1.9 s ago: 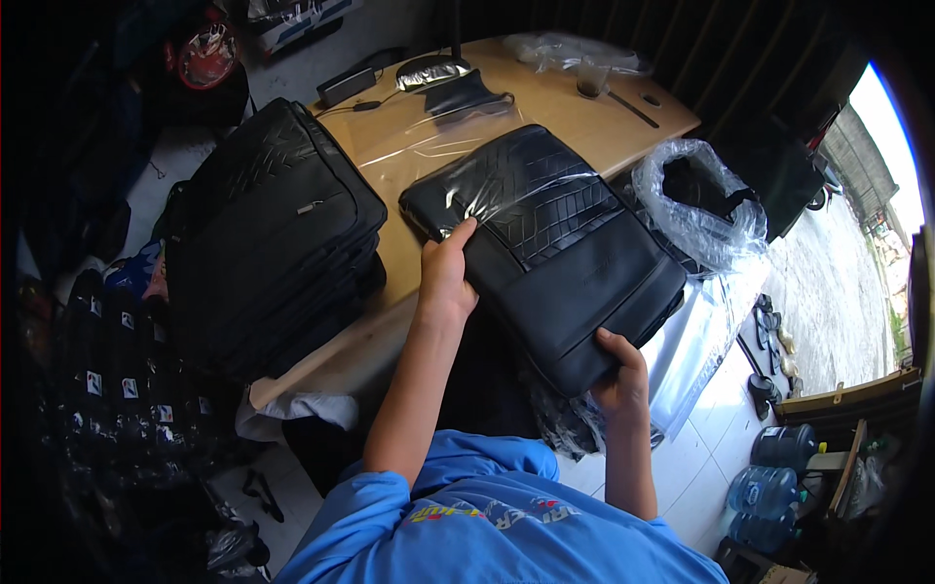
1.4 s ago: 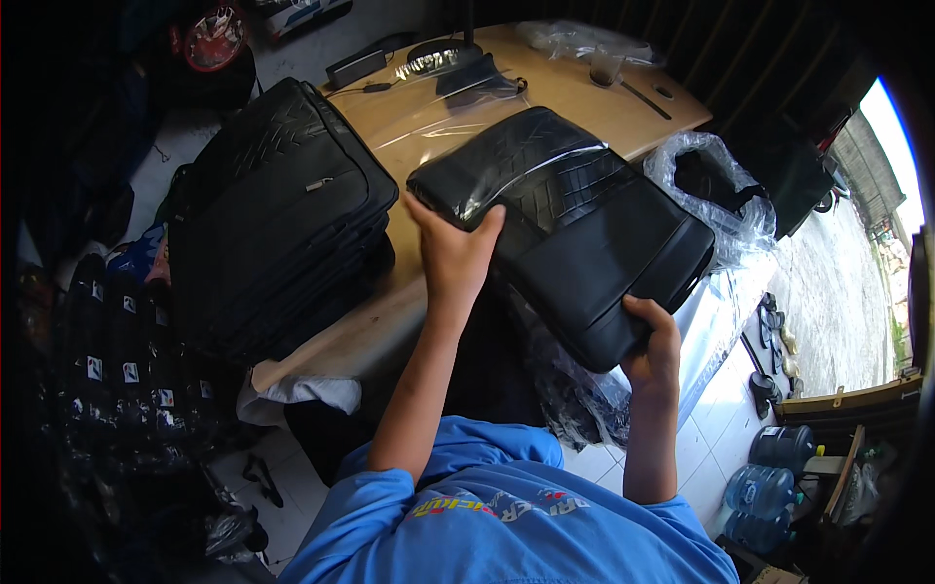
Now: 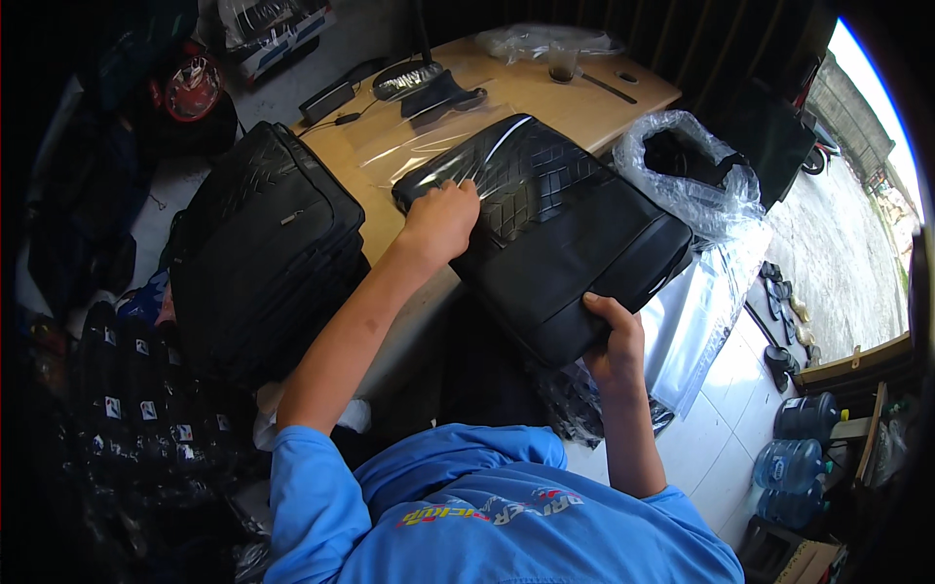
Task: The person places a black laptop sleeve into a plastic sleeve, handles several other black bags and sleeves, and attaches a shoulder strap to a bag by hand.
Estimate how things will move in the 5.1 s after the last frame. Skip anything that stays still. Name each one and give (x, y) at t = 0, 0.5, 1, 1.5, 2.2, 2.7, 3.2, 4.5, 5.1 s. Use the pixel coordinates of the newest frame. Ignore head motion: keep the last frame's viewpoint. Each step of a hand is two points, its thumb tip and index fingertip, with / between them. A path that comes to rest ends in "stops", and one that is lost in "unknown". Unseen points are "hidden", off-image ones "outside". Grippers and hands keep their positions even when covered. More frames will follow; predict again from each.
black laptop sleeve: (544, 234) (542, 247) (544, 247) (543, 246) (537, 241) (532, 241) (544, 234) (544, 192) (528, 181)
left hand: (453, 220)/(458, 201) (433, 233)/(425, 230) (444, 249)/(442, 241) (440, 244)/(437, 236) (451, 228)/(442, 219) (455, 226)/(450, 213) (541, 169)/(537, 142) (615, 95)/(611, 99) (585, 111)/(580, 92)
right hand: (591, 295)/(581, 278) (590, 311)/(580, 289) (592, 312)/(585, 286) (592, 315)/(587, 295) (581, 318)/(572, 304) (579, 307)/(576, 292) (580, 302)/(581, 279) (605, 256)/(597, 228) (580, 229)/(576, 202)

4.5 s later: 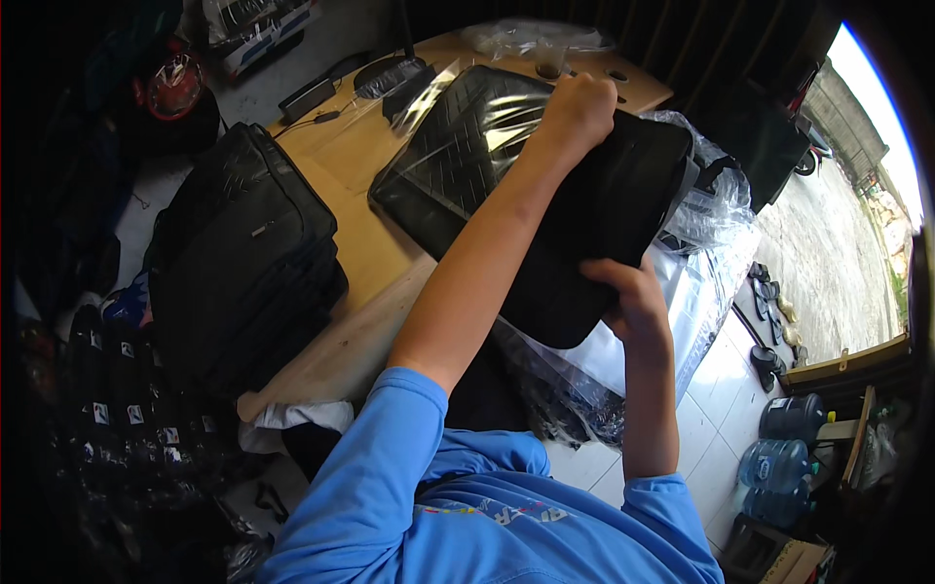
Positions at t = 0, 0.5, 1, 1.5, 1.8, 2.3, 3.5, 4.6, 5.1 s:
black laptop sleeve: (526, 197) (510, 186) (500, 182) (481, 148) (494, 148) (489, 161) (478, 177) (495, 235) (490, 234)
clear plastic sleeve: (460, 143) (446, 136) (434, 146) (461, 139) (483, 140) (483, 152) (485, 187) (510, 237) (508, 237)
left hand: (605, 95)/(601, 99) (573, 111)/(569, 91) (573, 123)/(572, 123) (610, 127)/(612, 126) (622, 142)/(625, 136) (638, 181)/(636, 179) (643, 258)/(645, 234) (479, 125)/(463, 118) (467, 142)/(448, 120)
right hand: (588, 266)/(581, 236) (563, 236)/(559, 208) (556, 239)/(551, 212) (546, 173)/(535, 169) (560, 175)/(542, 173) (590, 185)/(575, 176) (569, 198)/(557, 199) (610, 213)/(597, 213) (606, 223)/(597, 221)

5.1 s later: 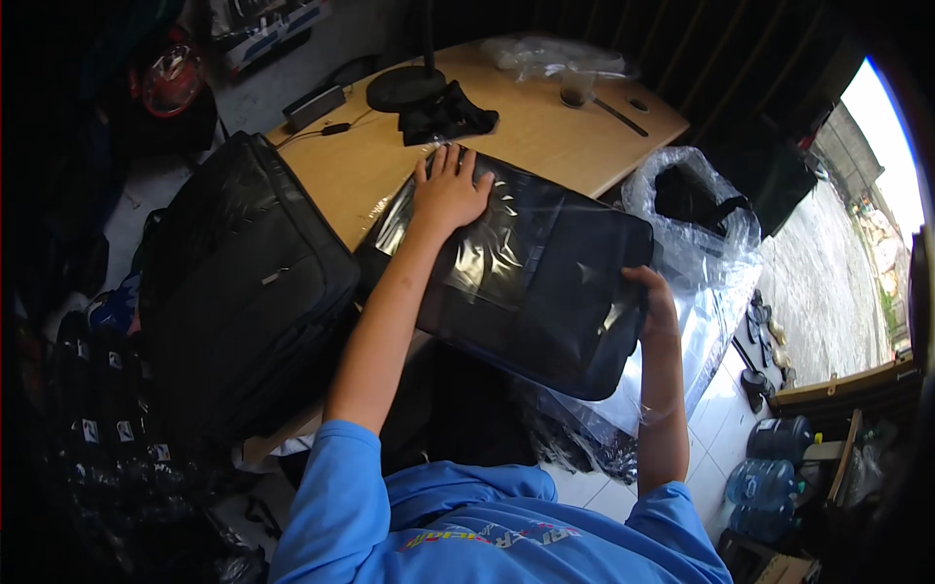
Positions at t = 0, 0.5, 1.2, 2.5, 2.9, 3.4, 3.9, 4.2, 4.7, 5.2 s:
black laptop sleeve: (508, 270) (515, 270) (488, 259) (493, 262) (659, 203) (249, 319) outside outside outside (409, 579)
clear plastic sleeve: (526, 274) (533, 279) (517, 273) (523, 280) (676, 198) (259, 325) outside outside outside (409, 579)
left hand: (488, 170)/(467, 143) (546, 201)/(535, 163) (545, 197)/(531, 165) (484, 190)/(473, 173) (592, 365)/(582, 306) (186, 533)/(170, 504) outside outside outside (308, 500)/(302, 495)
right hand: (627, 266)/(617, 263) (628, 256)/(619, 256) (699, 314)/(672, 306) (667, 303)/(656, 300) (837, 141)/(840, 120) unknown

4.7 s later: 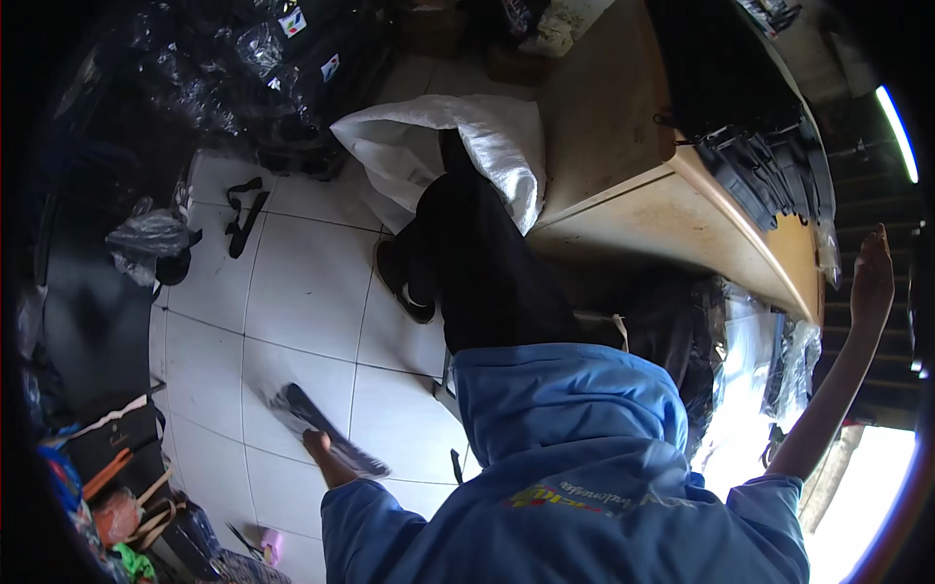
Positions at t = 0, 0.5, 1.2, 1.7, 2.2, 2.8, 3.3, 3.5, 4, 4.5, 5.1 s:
black laptop sleeve: (329, 428) (375, 410) hidden hidden hidden hidden hidden hidden hidden hidden hidden
clear plastic sleeve: (321, 423) (375, 410) hidden hidden hidden hidden hidden hidden hidden hidden hidden
black laptop sleeve: (745, 80) (745, 80) (807, 121) (797, 243) (789, 263) (821, 267) stops
black shoulder strap: (824, 205) (824, 205) (824, 205) (824, 205) (824, 205) (840, 190) (893, 213) (907, 235) hidden hidden hidden
left hand: (328, 422)/(327, 420) (380, 238)/(374, 228) (755, 85)/(757, 72) (819, 200)/(823, 201) (776, 277)/(780, 273) (754, 294)/(768, 280) (812, 294)/(825, 290) (868, 254)/(876, 240) unknown
right hand: (880, 253)/(884, 228) (850, 242)/(853, 219) (827, 211)/(842, 206) (830, 340)/(837, 327) (828, 306)/(828, 296) (848, 178)/(847, 167) unknown

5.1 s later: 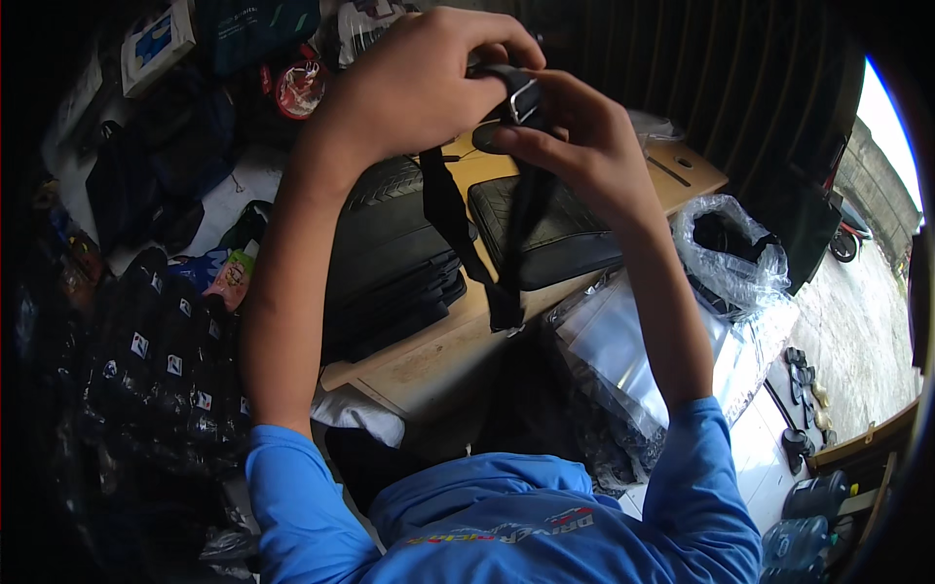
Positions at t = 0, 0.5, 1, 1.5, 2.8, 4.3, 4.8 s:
black shoulder strap: (504, 139) (424, 159) (352, 204) (367, 199) (437, 175) (481, 249) (501, 228)
left hand: (489, 76)/(534, 58) (361, 108)/(406, 94) (318, 110)/(368, 85) (297, 101)/(334, 68) (380, 250)/(406, 186) (430, 221)/(457, 181) (499, 215)/(517, 197)
right hand: (501, 149)/(506, 80) (486, 167)/(491, 120) (373, 231)/(394, 187) (395, 218)/(379, 168) outside (553, 334)/(561, 314) (463, 286)/(472, 241)

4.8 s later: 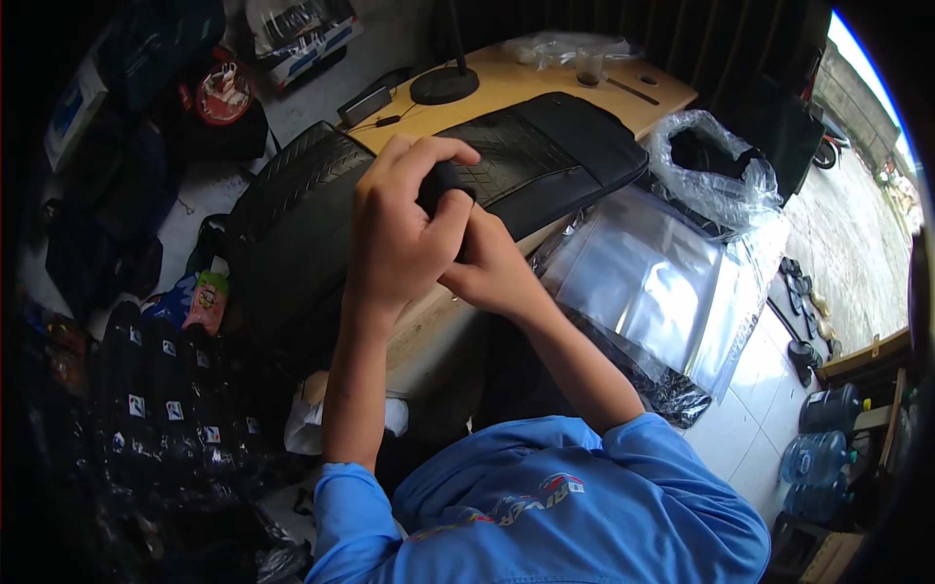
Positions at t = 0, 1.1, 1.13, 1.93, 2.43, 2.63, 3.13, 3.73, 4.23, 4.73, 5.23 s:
black shoulder strap: (447, 197) (570, 263) (574, 262) (570, 214) (554, 189) hidden hidden hidden hidden hidden hidden
left hand: (442, 181)/(460, 154) (583, 213)/(564, 215) (587, 214)/(568, 217) (542, 166)/(550, 153) (554, 167)/(558, 155) (556, 214)/(557, 204) (473, 252)/(485, 229) (478, 255)/(480, 234) (475, 256)/(478, 238) (475, 239)/(476, 221) (569, 286)/(563, 275)
right hand: (422, 268)/(422, 212) (562, 295)/(550, 289) (567, 294)/(555, 287) (570, 190)/(567, 179) (562, 164)/(556, 159) (633, 208)/(627, 212) (487, 269)/(503, 273) (566, 248)/(572, 247) (656, 177)/(662, 180) (623, 226)/(634, 218) (606, 294)/(609, 285)

